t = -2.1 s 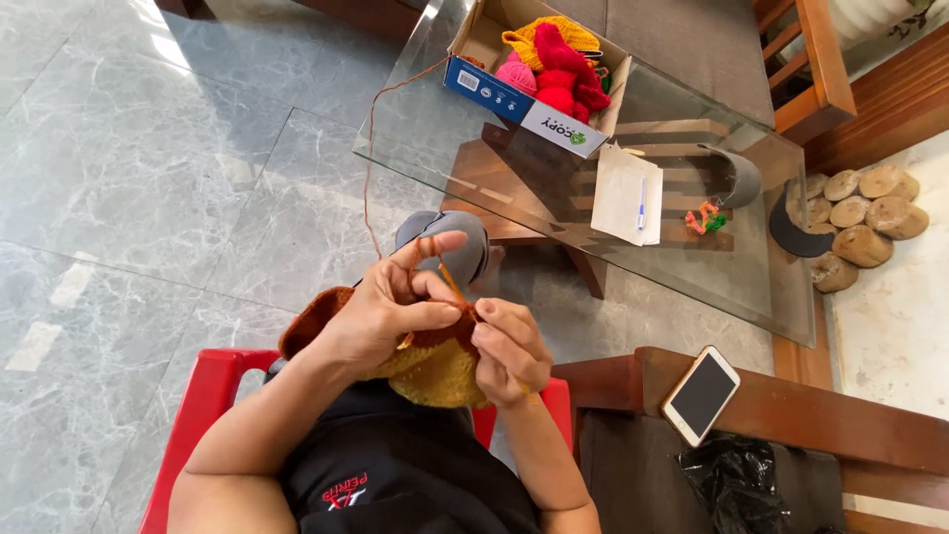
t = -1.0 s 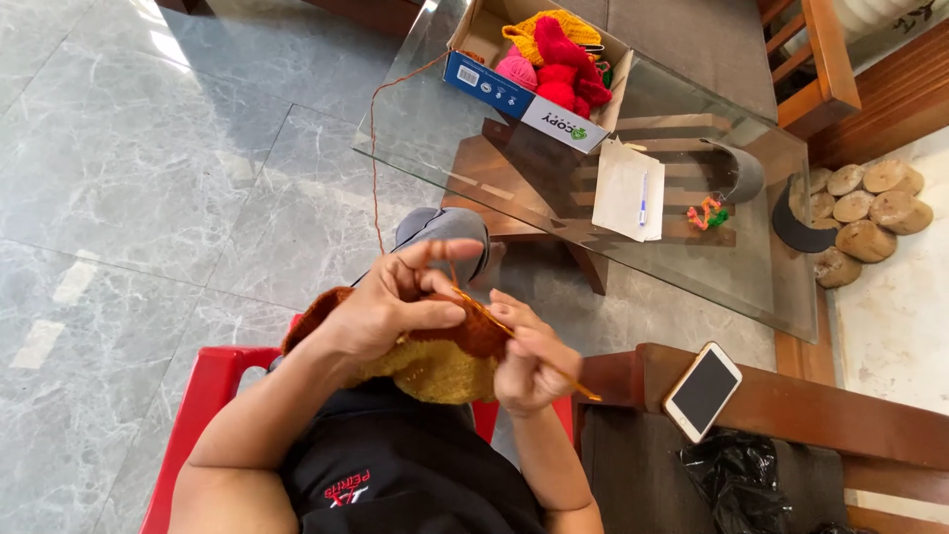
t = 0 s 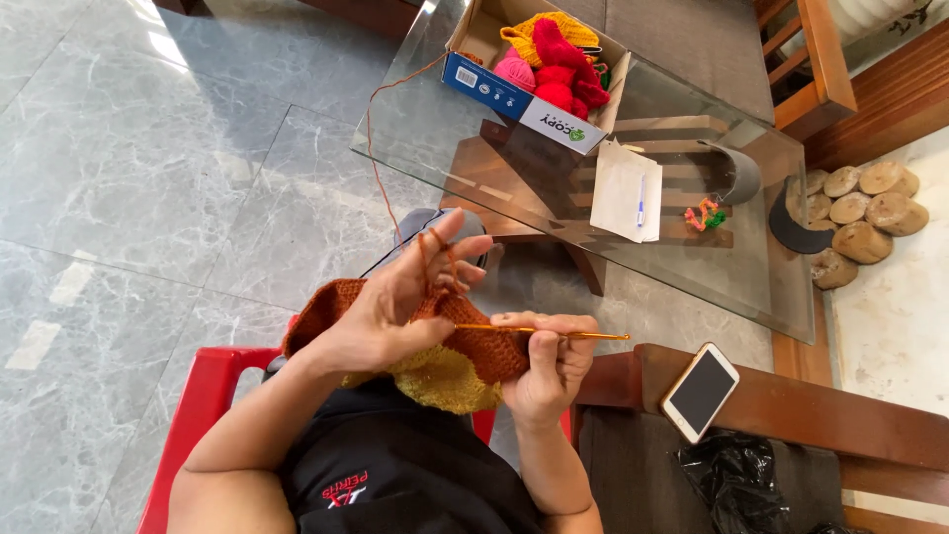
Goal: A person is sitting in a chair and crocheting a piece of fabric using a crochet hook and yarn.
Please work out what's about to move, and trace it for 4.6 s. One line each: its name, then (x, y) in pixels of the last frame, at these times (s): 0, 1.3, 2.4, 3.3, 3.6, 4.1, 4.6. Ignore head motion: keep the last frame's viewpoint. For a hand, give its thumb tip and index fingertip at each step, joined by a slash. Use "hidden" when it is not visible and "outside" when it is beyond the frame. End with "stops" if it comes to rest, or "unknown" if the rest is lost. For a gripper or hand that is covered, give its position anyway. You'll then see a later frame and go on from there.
orange metal crochet hook: (540, 332) (543, 350) (523, 312) (478, 301) (539, 353) (509, 343) (493, 331)
left hand: (458, 332)/(458, 214) (463, 340)/(465, 230) (459, 323)/(474, 250) (471, 312)/(474, 238) (458, 310)/(465, 260) (488, 323)/(479, 240) (469, 334)/(484, 273)
right hand: (549, 333)/(545, 332) (537, 353)/(536, 347) (529, 315)/(527, 311) (484, 327)/(476, 328) (539, 364)/(536, 356) (492, 339)/(500, 341) (496, 343)/(498, 339)

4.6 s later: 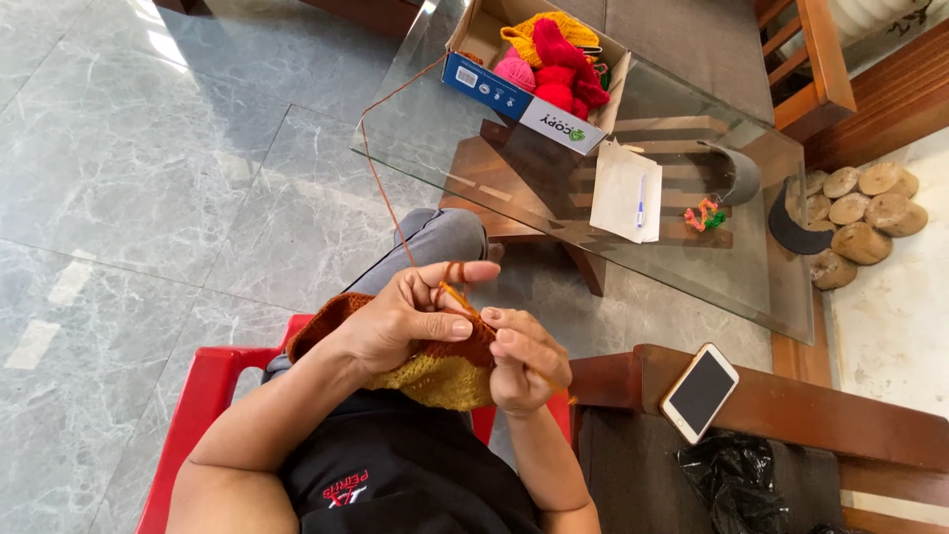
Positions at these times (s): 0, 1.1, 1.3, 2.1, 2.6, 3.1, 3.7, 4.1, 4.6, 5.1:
orange metal crochet hook: (492, 331) (537, 316) (533, 315) (488, 323) (549, 339) (492, 302) (541, 314) (550, 344) (522, 345) (531, 317)
left hand: (469, 334)/(484, 273) (438, 274)/(423, 282) (419, 322)/(448, 313) (474, 328)/(460, 223) (453, 340)/(475, 277) (482, 337)/(478, 236) (461, 339)/(485, 277) (460, 322)/(476, 265) (450, 307)/(460, 260) (468, 326)/(472, 293)
right hand: (496, 343)/(498, 339) (549, 308)/(544, 309) (542, 308)/(538, 309) (483, 332)/(485, 330) (563, 343)/(556, 338) (500, 325)/(493, 333) (560, 311)/(552, 311) (545, 328)/(540, 339) (513, 346)/(515, 344) (533, 315)/(540, 314)

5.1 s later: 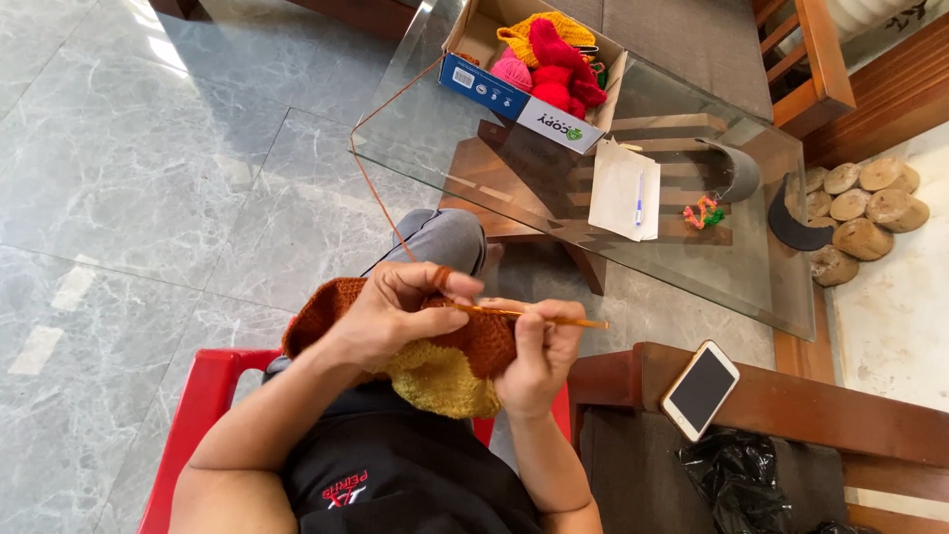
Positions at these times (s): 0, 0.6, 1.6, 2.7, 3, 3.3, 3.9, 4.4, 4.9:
orange metal crochet hook: (528, 316) (526, 334) (532, 341) (503, 340) (533, 367) (546, 373) (546, 382) (507, 330) (514, 341)
rust and yellow crocheted fabric: (424, 356) (437, 372) (425, 367) (423, 363) (420, 366) (424, 367) stops
left hand: (465, 325)/(469, 292) (443, 382)/(469, 229) (468, 333)/(439, 214) (469, 336)/(467, 223) (441, 333)/(473, 240) (462, 335)/(480, 236) (449, 335)/(475, 253) (479, 331)/(473, 238) (464, 313)/(461, 236)
right hand: (530, 314)/(537, 313) (540, 331)/(541, 328) (529, 345)/(531, 343) (500, 348)/(507, 342) (535, 376)/(536, 366) (543, 378)/(556, 372) (548, 393)/(551, 380) (508, 334)/(522, 335) (501, 343)/(502, 338)

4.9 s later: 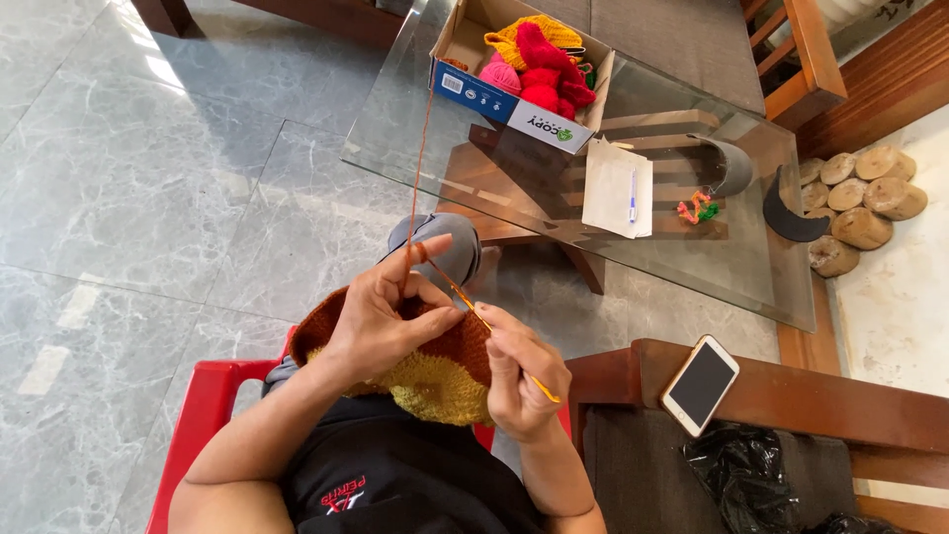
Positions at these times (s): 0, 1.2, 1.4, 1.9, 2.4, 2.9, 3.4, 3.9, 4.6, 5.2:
orange metal crochet hook: (503, 340) (519, 316) (507, 333) (513, 309) (525, 300) (533, 323) (468, 323) (522, 328) (470, 304) (534, 342)
left hand: (455, 314)/(449, 239) (451, 315)/(428, 219) (449, 309)/(429, 219) (454, 324)/(450, 236) (447, 319)/(455, 247) (447, 308)/(449, 251) (444, 325)/(448, 249) (451, 325)/(457, 263) (468, 309)/(448, 226) (452, 321)/(459, 272)
right hand: (490, 342)/(491, 337) (522, 317)/(513, 313) (495, 330)/(491, 321) (524, 314)/(514, 311) (550, 295)/(533, 297) (546, 323)/(529, 324) (472, 343)/(473, 335) (531, 328)/(532, 328) (463, 322)/(462, 322) (535, 343)/(536, 342)

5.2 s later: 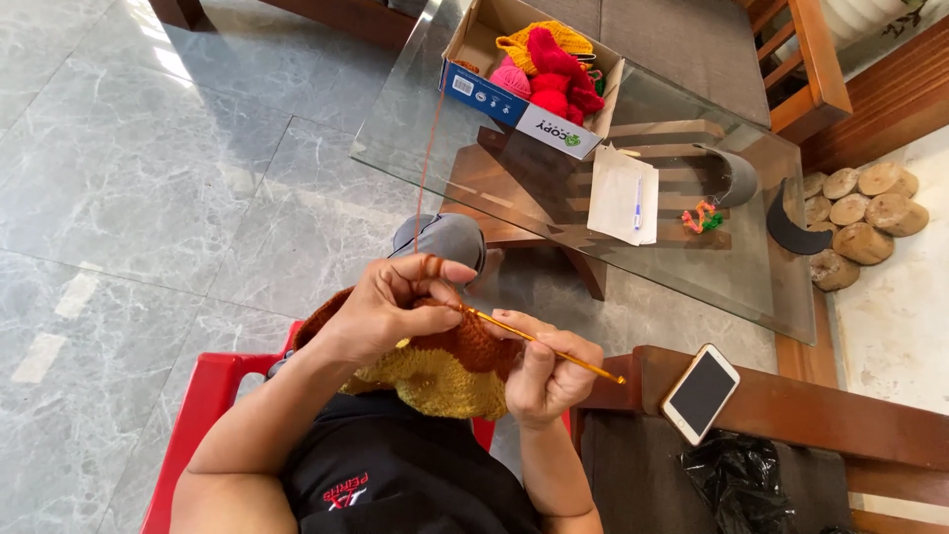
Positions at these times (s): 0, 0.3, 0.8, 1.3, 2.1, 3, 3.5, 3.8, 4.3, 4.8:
orange metal crochet hook: (543, 346) (543, 328) (524, 320) (523, 324) (531, 352) (498, 326) (528, 310) (536, 318) (471, 312) (538, 355)
left hand: (461, 322)/(468, 274) (463, 330)/(470, 287) (442, 294)/(416, 307) (479, 323)/(454, 227) (433, 326)/(461, 259) (452, 317)/(453, 236) (454, 324)/(463, 254) (451, 325)/(464, 257) (458, 312)/(453, 239) (443, 323)/(447, 282)
right hand: (543, 346)/(544, 346) (551, 328)/(552, 325) (541, 311)/(537, 315) (536, 327)/(546, 335) (537, 362)/(538, 356) (488, 331)/(488, 331) (543, 312)/(544, 312) (558, 319)/(561, 317) (466, 336)/(470, 345) (545, 358)/(550, 362)

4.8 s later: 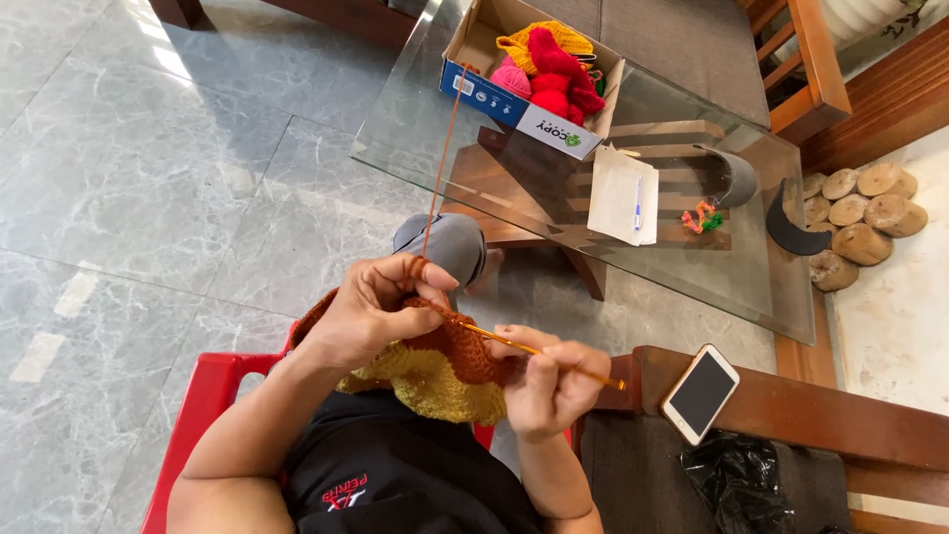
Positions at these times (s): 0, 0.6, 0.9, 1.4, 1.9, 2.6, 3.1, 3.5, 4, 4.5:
orange metal crochet hook: (540, 355) (533, 320) (522, 318) (489, 322) (548, 347) (527, 325) (527, 328) (529, 329) (487, 316) (485, 313)
left hand: (444, 323)/(448, 281) (456, 331)/(462, 314) (426, 348)/(476, 269) (489, 325)/(464, 238) (453, 324)/(457, 277) (481, 354)/(489, 303) (396, 310)/(410, 345) (491, 337)/(439, 209) (483, 337)/(441, 210) (474, 330)/(441, 214)
right hand: (546, 358)/(552, 362) (547, 316)/(554, 314) (541, 310)/(543, 309) (482, 336)/(493, 344) (557, 352)/(559, 349) (535, 322)/(543, 324) (544, 318)/(547, 320) (542, 333)/(550, 329) (485, 334)/(499, 337) (491, 330)/(498, 329)

